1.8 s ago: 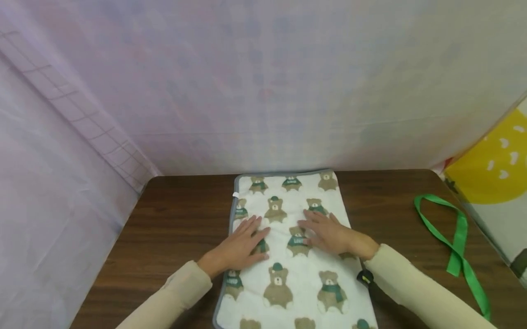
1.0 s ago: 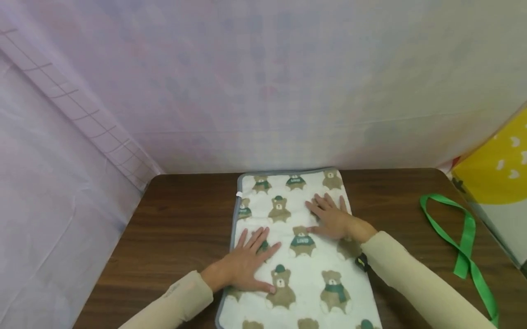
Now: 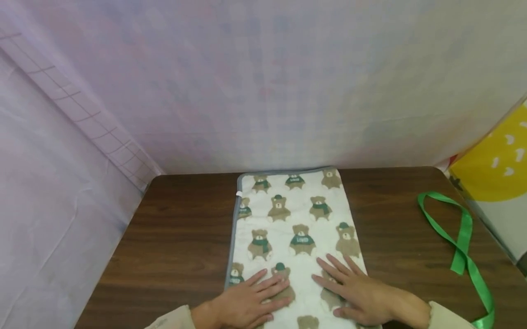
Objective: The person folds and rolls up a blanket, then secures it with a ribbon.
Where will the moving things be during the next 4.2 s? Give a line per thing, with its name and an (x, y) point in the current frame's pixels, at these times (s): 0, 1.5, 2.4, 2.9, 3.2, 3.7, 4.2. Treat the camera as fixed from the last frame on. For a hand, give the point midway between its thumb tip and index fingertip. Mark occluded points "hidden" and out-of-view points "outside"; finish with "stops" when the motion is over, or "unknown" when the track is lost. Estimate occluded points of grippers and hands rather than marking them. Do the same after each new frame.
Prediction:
white teddy-bear blanket with gray trim: (294, 244) (294, 244) (294, 244) (294, 242) (295, 240) (297, 234) (296, 230)
left hand: (288, 302) (297, 323) (289, 317) unknown
right hand: (327, 289) (325, 323) (329, 315) (337, 313) (342, 300) (352, 269) (354, 246)

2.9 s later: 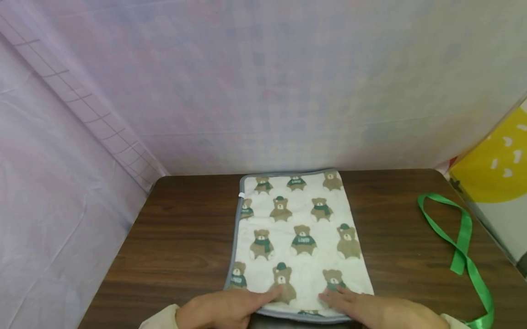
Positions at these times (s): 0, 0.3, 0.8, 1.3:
white teddy-bear blanket with gray trim: (296, 242) (296, 240) (298, 234) (298, 230)
right hand: (338, 311) (342, 299) (352, 268) (354, 246)

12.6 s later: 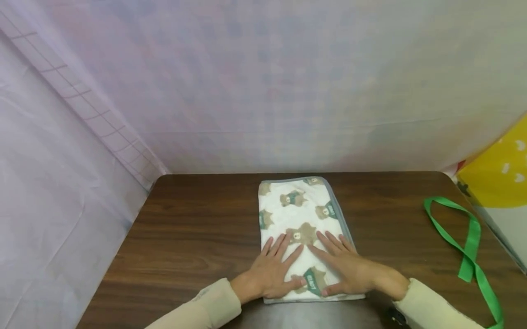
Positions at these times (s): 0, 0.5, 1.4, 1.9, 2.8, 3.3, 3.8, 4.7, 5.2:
white teddy-bear blanket with gray trim: (304, 237) (303, 236) (303, 234) (303, 234) (303, 232) (303, 229) (303, 224) (303, 219) (302, 218)
right hand: (320, 264) (321, 267) (316, 268) (318, 277) (333, 275) (336, 266) (336, 253) (339, 230) (337, 227)

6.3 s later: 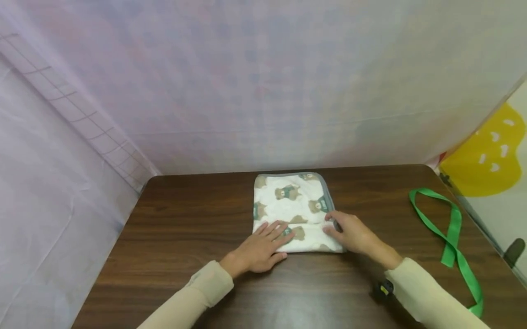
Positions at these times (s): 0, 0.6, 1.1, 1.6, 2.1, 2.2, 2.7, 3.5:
white teddy-bear blanket with gray trim: (294, 213) (294, 213) (294, 212) (293, 212) (297, 224) stops
right hand: (330, 223) (328, 240) (327, 238) (330, 236) (332, 245) (332, 242) (336, 226) (336, 218)

